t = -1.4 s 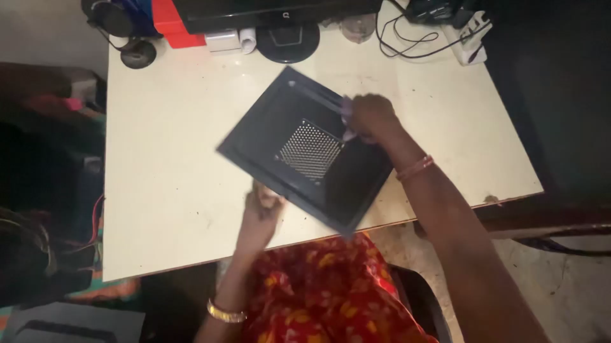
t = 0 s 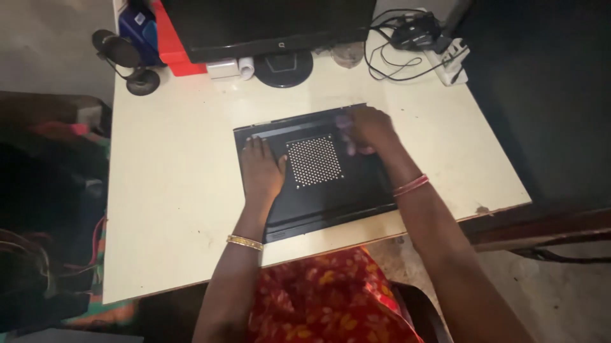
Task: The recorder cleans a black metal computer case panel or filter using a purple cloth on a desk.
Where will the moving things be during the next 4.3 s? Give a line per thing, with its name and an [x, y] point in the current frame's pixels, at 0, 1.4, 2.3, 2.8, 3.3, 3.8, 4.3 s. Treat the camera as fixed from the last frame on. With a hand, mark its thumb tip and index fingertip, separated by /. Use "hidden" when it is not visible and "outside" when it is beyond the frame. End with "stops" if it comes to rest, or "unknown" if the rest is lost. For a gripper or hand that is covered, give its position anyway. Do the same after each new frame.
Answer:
purple cloth: [349, 135] [367, 144] [344, 110] [313, 117] [226, 139] [231, 137] [246, 196]
left hand: [284, 156]/[261, 139] [316, 152]/[297, 128] [338, 129]/[344, 108] [348, 129]/[342, 120] [255, 139]/[252, 126] [235, 144]/[231, 130] [241, 206]/[240, 191]
right hand: [350, 134]/[354, 120] [378, 158]/[365, 137] [316, 174]/[321, 147] [319, 175]/[326, 147] [319, 171]/[325, 141] stops

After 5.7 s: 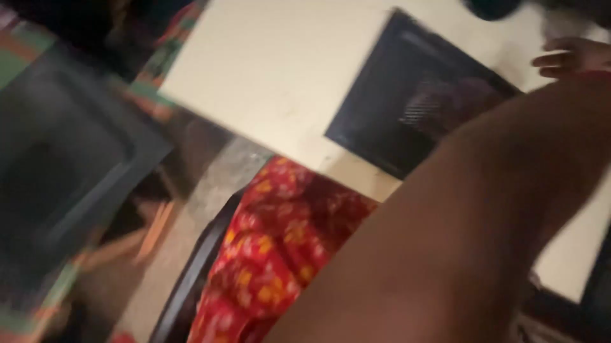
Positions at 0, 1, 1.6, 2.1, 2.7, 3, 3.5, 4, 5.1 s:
black metal vented case panel: [425, 112] [425, 112] [425, 112] [425, 112] [425, 112] [425, 112] [425, 112] [425, 112] [442, 94]
purple cloth: [451, 105] [407, 101] [422, 85] [416, 69] [449, 87] [452, 87] [474, 103] [479, 125] [547, 105]
left hand: [522, 107]/[502, 92] [394, 128]/[385, 95] [398, 126]/[387, 91] [398, 125]/[388, 89] [401, 98]/[405, 70] [401, 96]/[405, 69] [401, 96]/[406, 69] [402, 97]/[406, 70] outside
right hand: [591, 23]/[589, 8] [405, 97]/[406, 88] [420, 79]/[418, 68] [407, 74]/[402, 59] [437, 103]/[444, 76] [450, 104]/[453, 82] [470, 109]/[474, 92] [480, 134]/[480, 119] [543, 93]/[573, 75]

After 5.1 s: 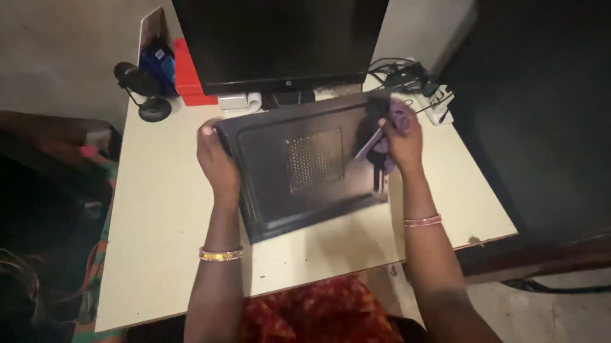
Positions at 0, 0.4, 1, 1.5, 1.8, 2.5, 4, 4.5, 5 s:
black metal vented case panel: [313, 162] [317, 144] [313, 136] [315, 132] [311, 143] [323, 147] [320, 137] [318, 140] [324, 141]
purple cloth: [390, 131] [399, 134] [396, 134] [232, 141] [330, 107] [392, 97] [225, 131] [292, 119] [291, 119]
left hand: [211, 131]/[225, 125] [208, 149]/[235, 141] [201, 121]/[220, 131] [202, 115]/[220, 111] [220, 113]/[223, 104] [294, 135]/[295, 99] [222, 131]/[216, 112] [230, 133]/[225, 119] [234, 135]/[228, 121]
right hand: [381, 126]/[390, 108] [394, 119]/[419, 102] [398, 121]/[414, 104] [251, 147]/[231, 116] [338, 129]/[328, 99] [390, 116]/[387, 91] [240, 148]/[220, 116] [298, 131]/[280, 103] [301, 141]/[294, 108]

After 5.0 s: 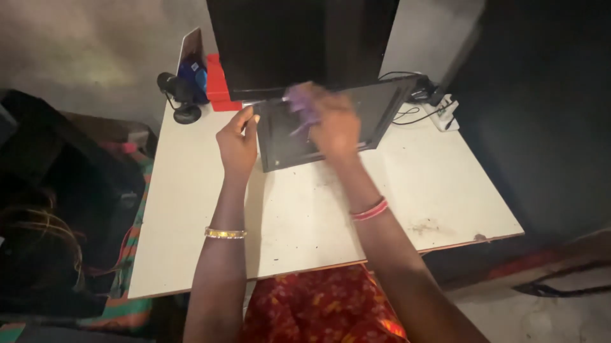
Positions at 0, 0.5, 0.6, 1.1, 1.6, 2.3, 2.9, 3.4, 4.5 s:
purple cloth: [303, 105] [260, 120] [294, 108] [322, 97] [395, 103] [373, 114] [352, 125] [377, 139] [307, 152]
left hand: [254, 119]/[250, 107] [252, 132]/[250, 111] [254, 123]/[250, 108] [305, 111]/[297, 80] [282, 88]/[291, 74] [286, 88]/[291, 77] [284, 88]/[291, 77] [279, 88]/[287, 79] [286, 90]/[290, 78]
right hand: [310, 125]/[305, 95] [276, 136]/[260, 103] [310, 124]/[297, 91] [340, 117]/[328, 79] [398, 99]/[416, 81] [271, 133]/[272, 116] [352, 132]/[361, 113] [383, 144]/[381, 118] [281, 159]/[272, 145]

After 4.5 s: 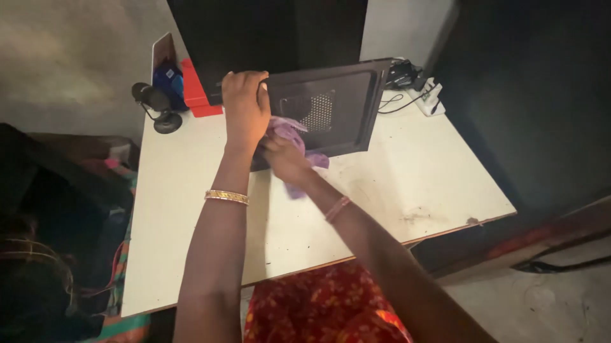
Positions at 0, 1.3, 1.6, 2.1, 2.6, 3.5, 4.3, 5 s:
black metal vented case panel: [307, 113] [306, 108] [309, 111] [311, 112] [310, 123] [296, 139] [307, 130] [304, 127]
purple cloth: [294, 148] [282, 190] [283, 175] [366, 110] [376, 130] [393, 157] [384, 104] [294, 104]
left hand: [263, 86]/[265, 74] [260, 89]/[264, 66] [261, 92]/[265, 67] [260, 98]/[271, 73] [225, 119]/[234, 121] [328, 63]/[308, 64] [239, 61]/[235, 64] [220, 74]/[220, 61]
right hand: [269, 157]/[257, 144] [271, 179]/[281, 164] [275, 172]/[267, 161] [382, 96]/[407, 74] [385, 96]/[396, 86] [397, 118]/[401, 107] [400, 79]/[417, 52] [295, 98]/[277, 64]

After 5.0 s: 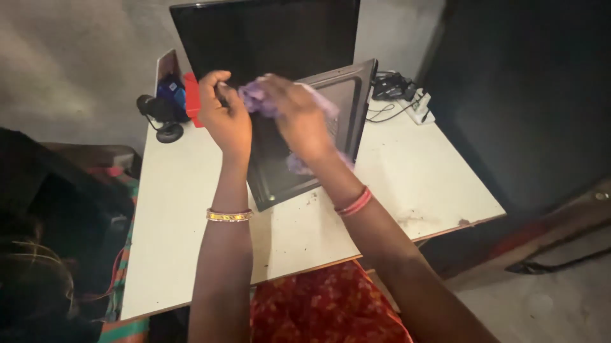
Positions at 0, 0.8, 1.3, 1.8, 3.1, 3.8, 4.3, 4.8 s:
black metal vented case panel: [301, 133] [310, 139] [310, 143] [313, 148] [315, 156] [311, 160] [309, 153] [309, 147]
purple cloth: [291, 112] [331, 120] [333, 115] [335, 114] [260, 108] [254, 122] [146, 96] [261, 158]
left hand: [224, 86]/[224, 75] [342, 134]/[337, 60] [318, 105]/[331, 81] [328, 131]/[339, 87] [270, 121]/[267, 98] [248, 126]/[225, 105] [208, 113]/[191, 93] [266, 178]/[269, 161]
right hand: [292, 107]/[276, 77] [340, 91]/[350, 65] [317, 174]/[344, 146] [351, 133]/[350, 97] [374, 75]/[386, 95] [368, 71]/[379, 90] stops

